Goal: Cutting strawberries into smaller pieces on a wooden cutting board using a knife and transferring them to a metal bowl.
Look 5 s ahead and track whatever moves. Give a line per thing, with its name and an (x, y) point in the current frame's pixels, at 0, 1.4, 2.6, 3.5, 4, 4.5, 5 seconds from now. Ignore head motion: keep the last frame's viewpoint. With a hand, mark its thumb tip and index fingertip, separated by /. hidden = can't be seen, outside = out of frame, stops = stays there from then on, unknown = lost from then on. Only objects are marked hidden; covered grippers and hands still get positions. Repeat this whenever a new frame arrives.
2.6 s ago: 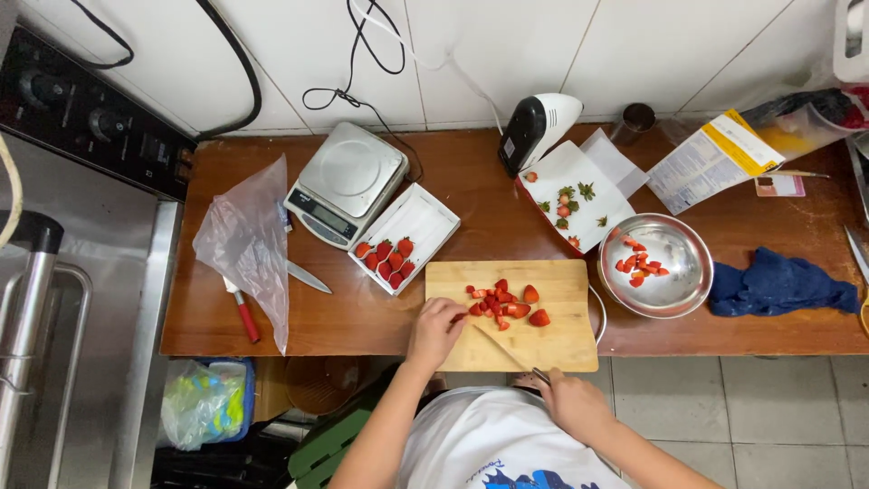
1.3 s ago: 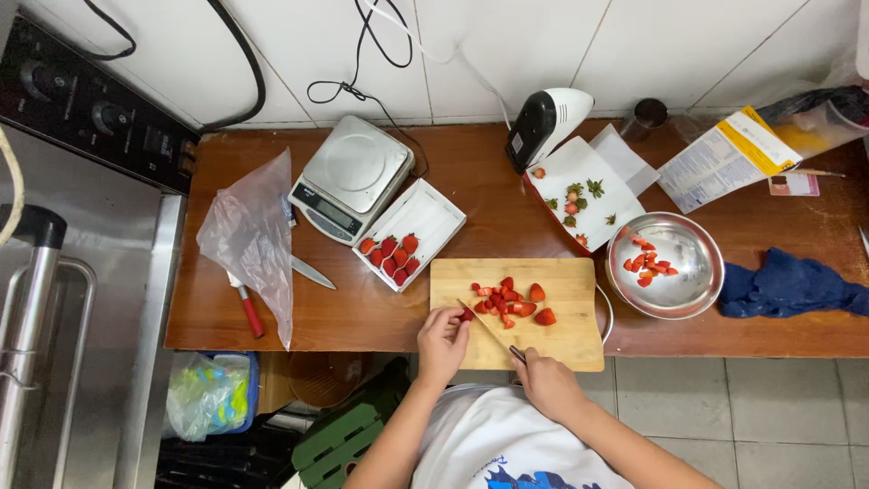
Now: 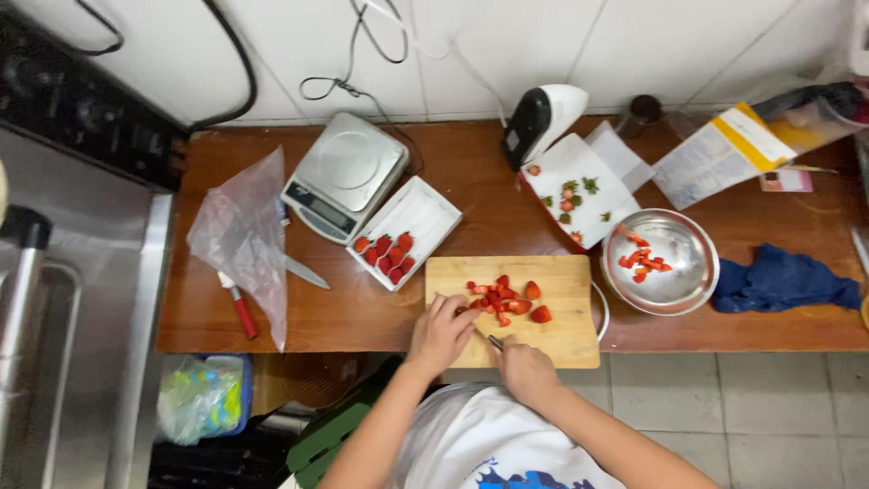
kitchen knife with dark handle: (485, 336) (492, 335) (488, 333) (496, 345) (496, 343) (509, 353) (530, 343)
red strawberry piece: (462, 311) (465, 312) (464, 316) (463, 313) (463, 314) (463, 312) (480, 305)
left hand: (472, 324)/(477, 313) (465, 324)/(457, 314) (461, 331)/(457, 310) (462, 327)/(457, 318) (463, 326)/(457, 317) (462, 323)/(456, 314) (482, 331)/(485, 311)
right hand: (495, 351)/(512, 355) (510, 363)/(524, 365) (506, 358)/(520, 360) (515, 369)/(531, 373) (511, 363)/(527, 368) (527, 375)/(545, 382) (546, 370)/(566, 372)

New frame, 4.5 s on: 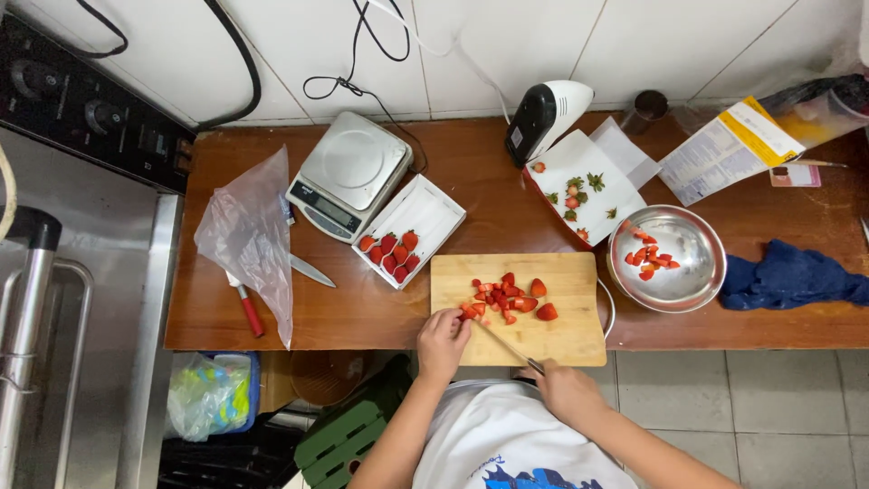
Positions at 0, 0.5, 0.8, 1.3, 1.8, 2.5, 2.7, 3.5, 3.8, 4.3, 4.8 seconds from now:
kitchen knife with dark handle: (513, 352) (534, 342) (536, 344) (535, 361) (502, 350) (506, 338) (505, 339) (485, 331) (504, 339) stops
red strawberry piece: (467, 311) (484, 304) (485, 306) hidden hidden hidden hidden hidden hidden hidden hidden
hulled red strawberry: (538, 287) (538, 287) (538, 287) (535, 283) (465, 299) (466, 313) stops
left hand: (466, 322)/(460, 313) (486, 330)/(489, 310) (492, 327)/(502, 303) (542, 290)/(523, 283) (480, 305)/(473, 287) (469, 324)/(461, 312) (469, 323)/(462, 315) (471, 325)/(466, 304) (470, 319)/(471, 311) (474, 320)/(463, 306) (469, 323)/(464, 314)
right hand: (531, 374)/(550, 381) (551, 369)/(571, 371) (553, 371)/(573, 373) (555, 384)/(571, 383) (517, 366)/(531, 368) (523, 358)/(540, 364) (523, 360)/(541, 367) (498, 345)/(517, 350) (521, 360)/(540, 364) (525, 360)/(543, 366) (523, 366)/(544, 373)

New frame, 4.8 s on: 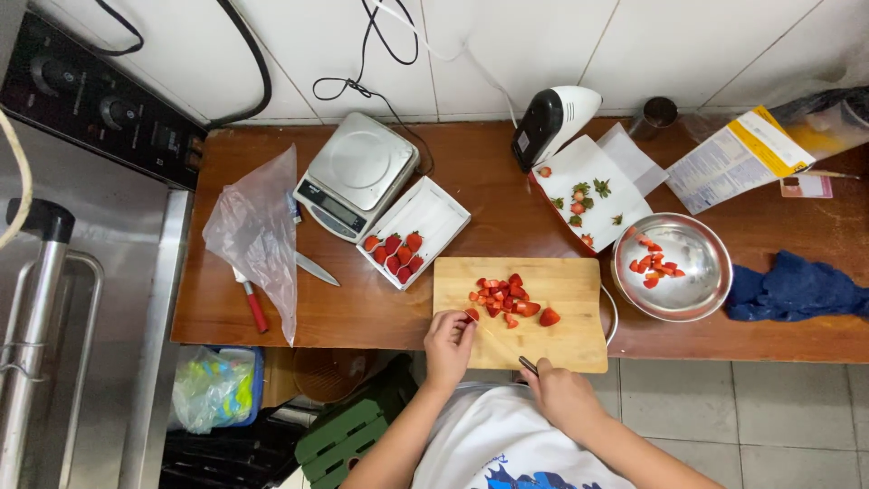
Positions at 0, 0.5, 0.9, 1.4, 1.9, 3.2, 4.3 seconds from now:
kitchen knife with dark handle: (508, 349) (493, 335) (496, 336) (521, 347) (502, 338) (519, 351) (526, 358)
hulled red strawberry: (549, 316) (549, 316) (549, 316) (549, 316) (549, 316) (549, 316) (455, 304)
left hand: (473, 327)/(468, 319) (476, 328)/(472, 316) (475, 322)/(481, 319) (477, 319)/(472, 311) (472, 327)/(464, 318) (471, 321)/(463, 315) (458, 319)/(455, 295)
right hand: (525, 372)/(546, 380) (508, 355)/(528, 366) (509, 354)/(529, 363) (539, 369)/(558, 379) (520, 362)/(539, 368) (541, 373)/(560, 383) (542, 385)/(548, 386)

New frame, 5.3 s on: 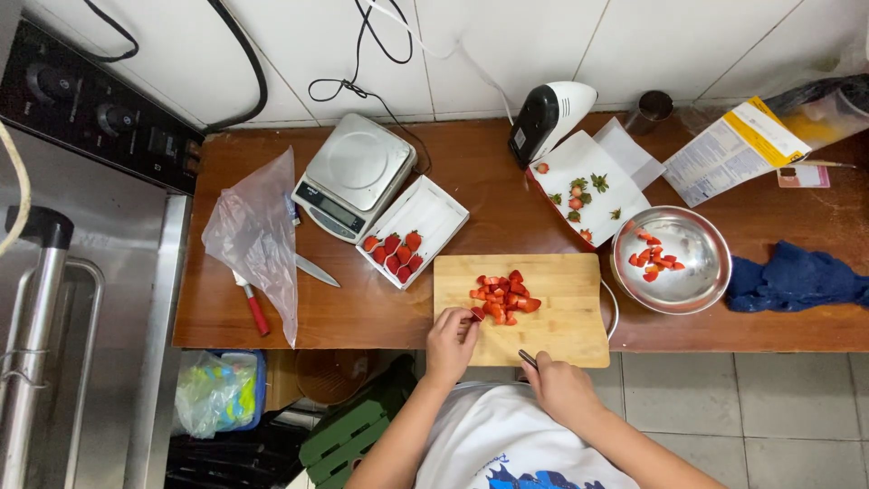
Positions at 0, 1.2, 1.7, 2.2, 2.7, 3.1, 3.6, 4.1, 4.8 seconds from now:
kitchen knife with dark handle: (509, 344) (521, 353) (508, 343) (502, 346) (487, 333) (522, 354) (502, 340) stops
right hand: (526, 367)/(545, 373) (535, 377)/(557, 388) (524, 365)/(541, 370) (518, 367)/(537, 376) (501, 349)/(518, 355) (546, 379)/(571, 386) (519, 362)/(536, 369) (516, 365)/(531, 372) (514, 367)/(532, 373)

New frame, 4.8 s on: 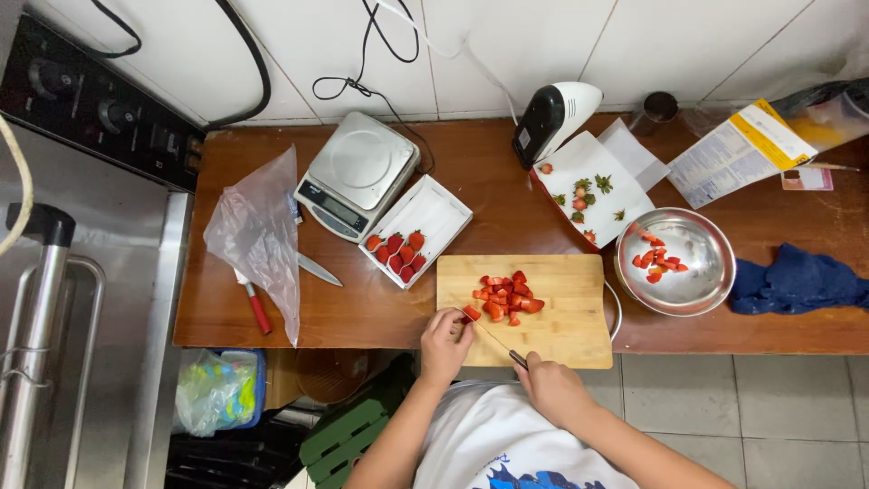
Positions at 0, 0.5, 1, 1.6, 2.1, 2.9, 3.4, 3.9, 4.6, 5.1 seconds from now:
kitchen knife with dark handle: (500, 344) (499, 343) (494, 336) (576, 335) (558, 348) (505, 341) (503, 342) (493, 334) (514, 346) (506, 340)
red strawberry chunk: (532, 306) (532, 306) (532, 306) (532, 306) (505, 307) (475, 314) stops
left hand: (468, 327)/(463, 316) (467, 326)/(461, 315) (469, 324)/(462, 313) (491, 316)/(500, 305) (505, 317)/(517, 293) (475, 331)/(465, 317) (471, 325)/(465, 318) (477, 323)/(478, 309) (467, 326)/(460, 320) (473, 328)/(464, 314)
right hand: (518, 367)/(535, 373) (516, 367)/(534, 374) (515, 359)/(530, 364) (585, 376)/(587, 388) (569, 381)/(568, 387) (520, 365)/(536, 374) (520, 364)/(539, 371) (507, 351)/(526, 357) (530, 366)/(549, 374) (522, 361)/(539, 366)

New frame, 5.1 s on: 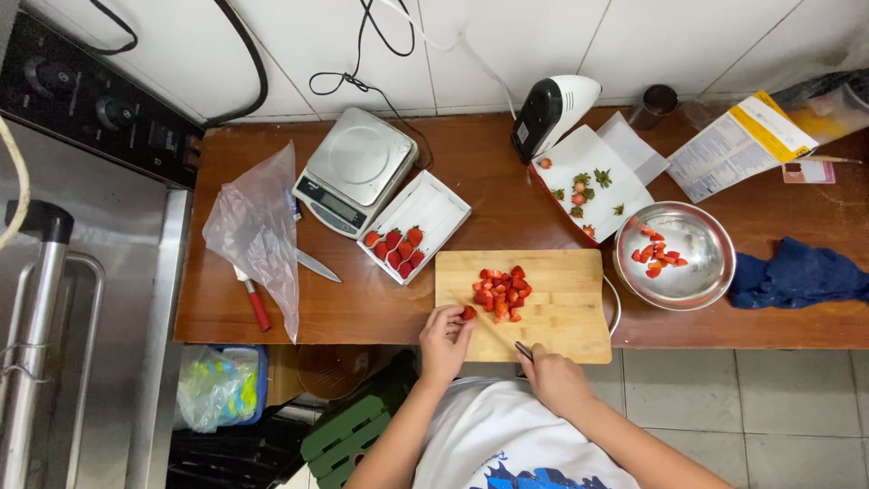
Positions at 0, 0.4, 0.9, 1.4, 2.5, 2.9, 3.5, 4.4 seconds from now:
right hand: (521, 358)/(539, 363) (515, 355)/(534, 360) (514, 355)/(531, 359) (524, 368)/(544, 375) (510, 352)/(530, 361) (538, 374)/(554, 376) (518, 354)/(537, 360) (521, 362)/(540, 367)

